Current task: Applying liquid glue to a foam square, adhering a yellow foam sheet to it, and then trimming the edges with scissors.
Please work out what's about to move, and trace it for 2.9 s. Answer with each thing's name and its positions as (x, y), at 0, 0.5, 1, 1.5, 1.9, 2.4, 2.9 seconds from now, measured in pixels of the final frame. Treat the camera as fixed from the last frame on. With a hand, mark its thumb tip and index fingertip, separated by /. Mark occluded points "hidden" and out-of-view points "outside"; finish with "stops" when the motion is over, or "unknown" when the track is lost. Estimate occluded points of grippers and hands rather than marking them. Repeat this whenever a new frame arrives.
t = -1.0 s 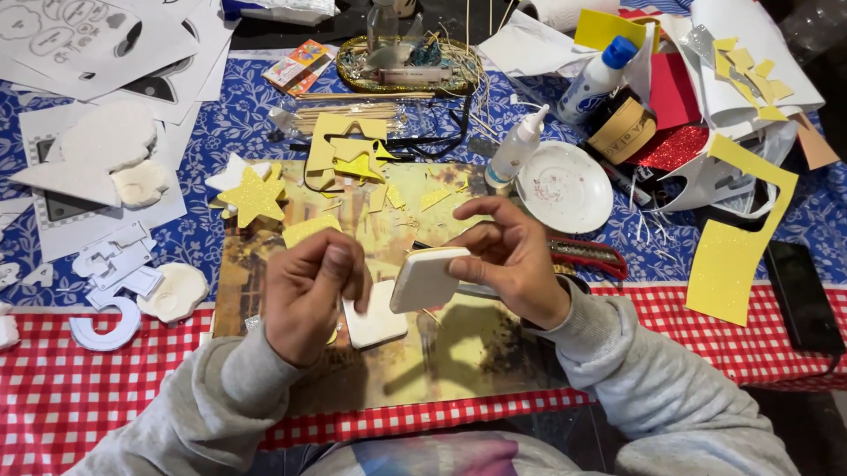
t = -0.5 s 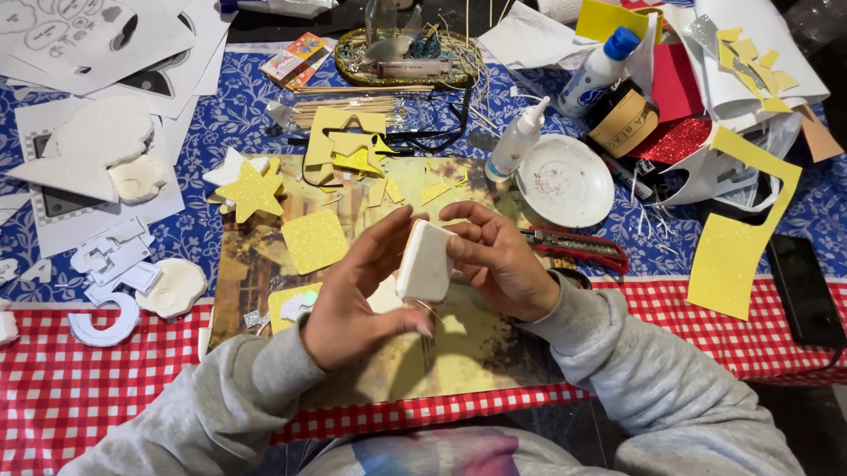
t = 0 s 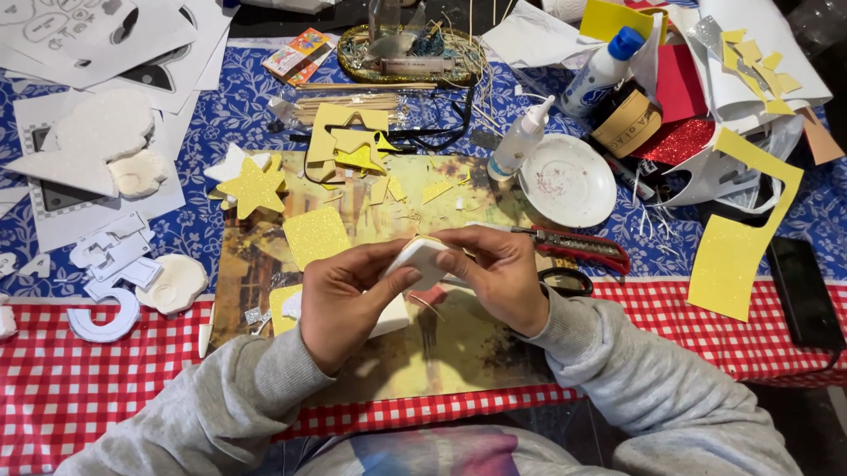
left hand: (410, 277)/(412, 245) (414, 280)/(403, 227) (405, 268)/(397, 227) (405, 271)/(396, 230) (403, 266)/(395, 230) (401, 263)/(388, 223) (400, 263)/(388, 222)

